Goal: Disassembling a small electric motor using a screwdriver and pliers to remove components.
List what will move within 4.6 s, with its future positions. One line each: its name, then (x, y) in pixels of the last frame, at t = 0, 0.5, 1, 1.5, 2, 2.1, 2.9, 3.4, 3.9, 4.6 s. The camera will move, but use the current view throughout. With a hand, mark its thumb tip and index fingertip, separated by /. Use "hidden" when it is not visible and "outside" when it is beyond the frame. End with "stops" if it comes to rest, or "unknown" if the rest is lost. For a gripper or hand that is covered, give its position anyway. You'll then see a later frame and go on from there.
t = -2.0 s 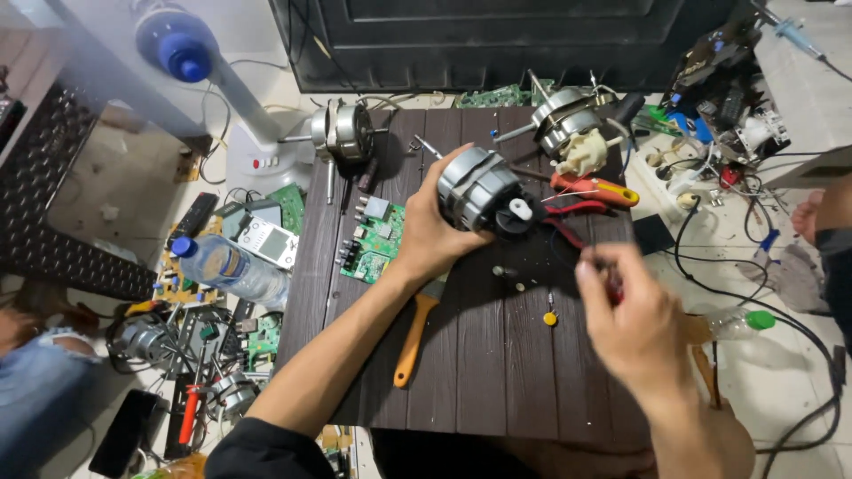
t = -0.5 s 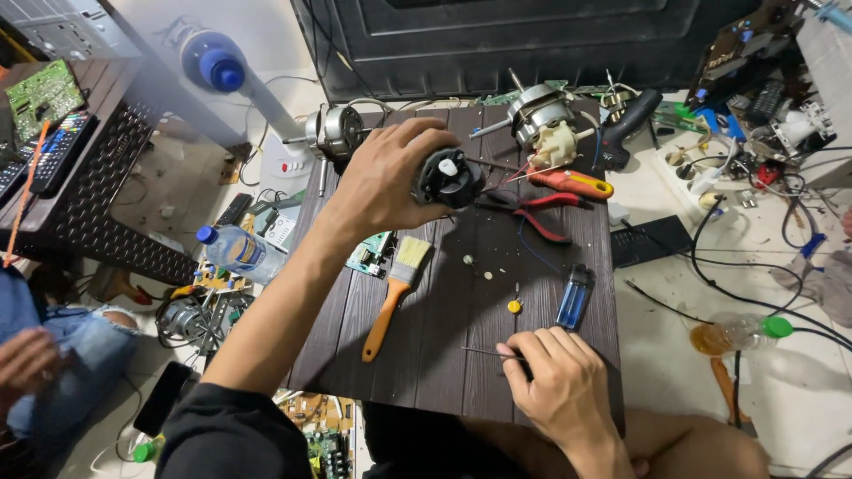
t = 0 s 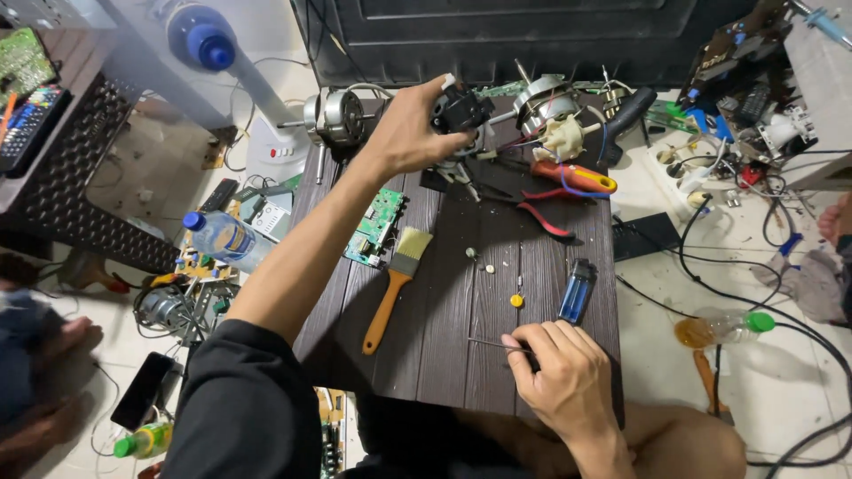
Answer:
silver motor with black gearbox: (457, 113) (426, 156) (423, 177) (421, 171) (419, 168) (419, 168) (419, 168) (419, 168) (419, 168) (421, 176)
green circuit board with ports: (375, 226) (375, 226) (375, 226) (375, 226) (372, 221) (372, 220) (368, 222) (362, 218) (355, 212) (355, 212)
left hand: (465, 134)/(465, 116) (445, 185)/(448, 132) (444, 219)/(447, 154) (394, 200)/(418, 127) (363, 220)/(368, 213) (358, 238)/(371, 215) (362, 212)/(367, 202) (359, 210)/(358, 196) (408, 240)/(379, 118) (433, 208)/(430, 144)

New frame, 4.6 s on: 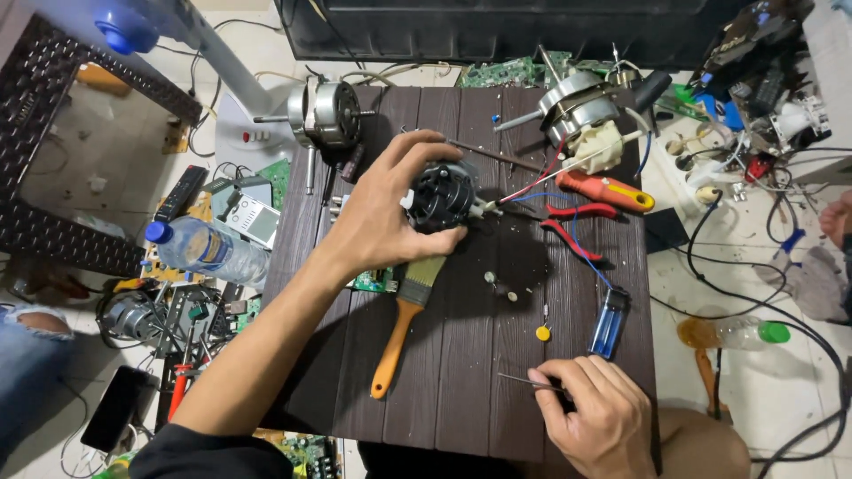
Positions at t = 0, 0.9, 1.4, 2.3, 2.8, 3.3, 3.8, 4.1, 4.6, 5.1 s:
silver motor with black gearbox: (441, 194) (429, 165) (441, 82) (428, 106) (419, 94) stops
silver motor with cream gearbox: (583, 121) (583, 121) (583, 121) (583, 121) (583, 121) (595, 117) (594, 118) (604, 107) (513, 211) (499, 232)
small red-handled screwdriver: (555, 390) (562, 394) (566, 394) (568, 394) (570, 394) (575, 393) (576, 392) (573, 394) (588, 381) (590, 348)
left hand: (459, 238)/(455, 160) (457, 201)/(445, 126) (457, 39)/(443, 66) (445, 55)/(405, 54) (598, 47)/(575, 51) (638, 105)/(588, 65) (622, 98)/(590, 83) (605, 72)/(598, 52) (476, 179)/(509, 142) (470, 202)/(491, 171)
right hand: (540, 375)/(546, 377) (545, 382)/(551, 386) (547, 385)/(550, 385) (551, 385)/(553, 385) (553, 384)/(559, 385) (557, 383)/(562, 385) (558, 379)/(565, 383) (555, 383)/(561, 385) (566, 379)/(564, 352) (573, 351)/(590, 318)

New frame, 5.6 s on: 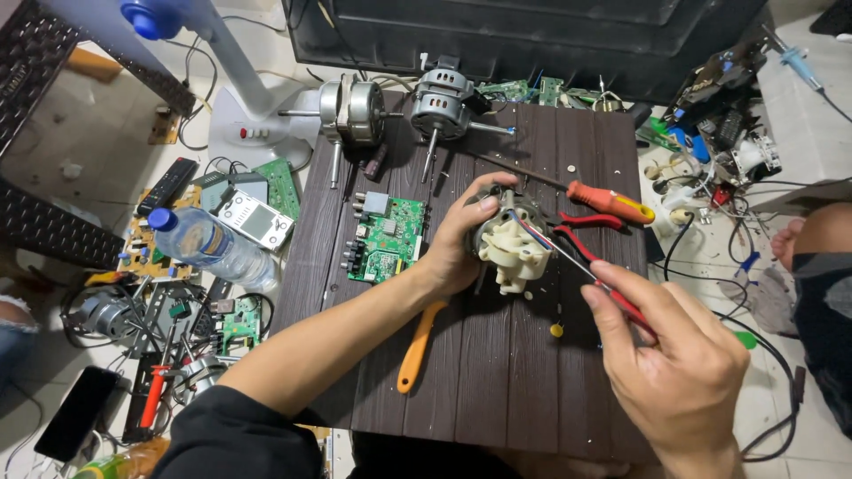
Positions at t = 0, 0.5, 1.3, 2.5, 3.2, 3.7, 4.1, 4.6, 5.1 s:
silver motor with cream gearbox: (511, 242) (521, 238) (520, 235) (527, 235) stops
small red-handled screwdriver: (614, 295) (618, 267) (604, 243) (617, 246) (609, 250) (628, 243) (627, 247) (608, 255) (618, 249)
right hand: (598, 293)/(603, 269) (601, 267)/(609, 240) (595, 243)/(628, 230) (620, 258)/(611, 237) (621, 261)/(611, 249) (584, 256)/(669, 203) (615, 241)/(664, 230) (631, 271)/(617, 262) (590, 253)/(628, 209)

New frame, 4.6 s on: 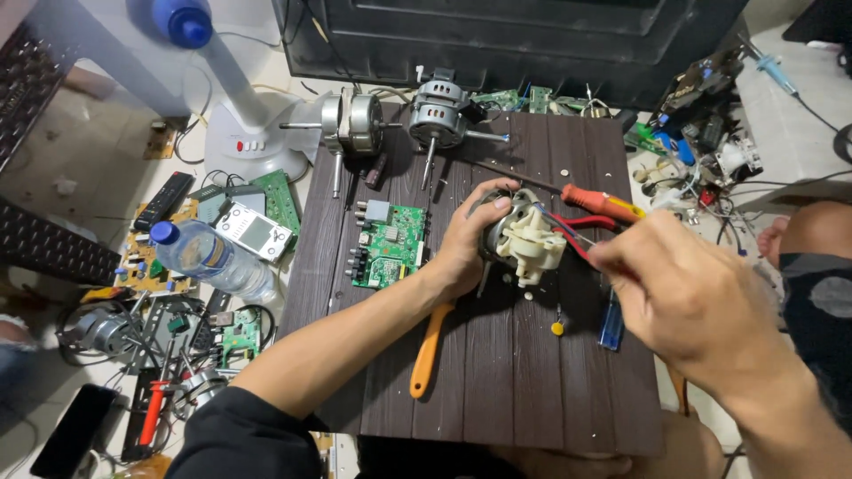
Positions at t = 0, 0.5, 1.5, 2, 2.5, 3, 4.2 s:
small red-handled screwdriver: (602, 250) (611, 245) (598, 245) (626, 245) (605, 241) (646, 243) (643, 239)
right hand: (624, 264)/(610, 256) (585, 249)/(618, 206) (614, 261)/(595, 240) (593, 237)/(648, 218) (616, 247)/(610, 233) (644, 257)/(632, 244) (620, 233)/(630, 231)

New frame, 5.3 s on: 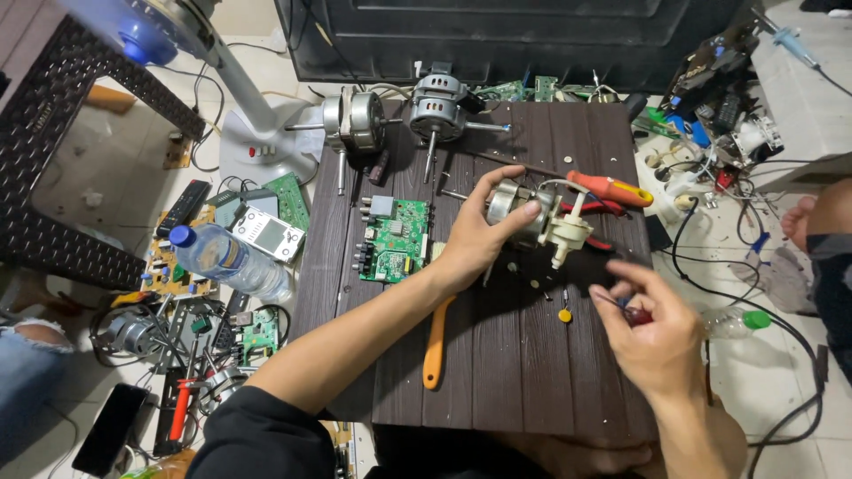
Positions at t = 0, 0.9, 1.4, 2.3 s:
small red-handled screwdriver: (632, 314) (603, 260) (601, 275) (603, 267)
left hand: (534, 212)/(525, 170) (546, 225)/(533, 164) (536, 217)/(531, 169) (534, 214)/(534, 173)
right hand: (599, 298)/(613, 267) (549, 256)/(570, 228) (547, 263)/(562, 230) (572, 256)/(569, 228)

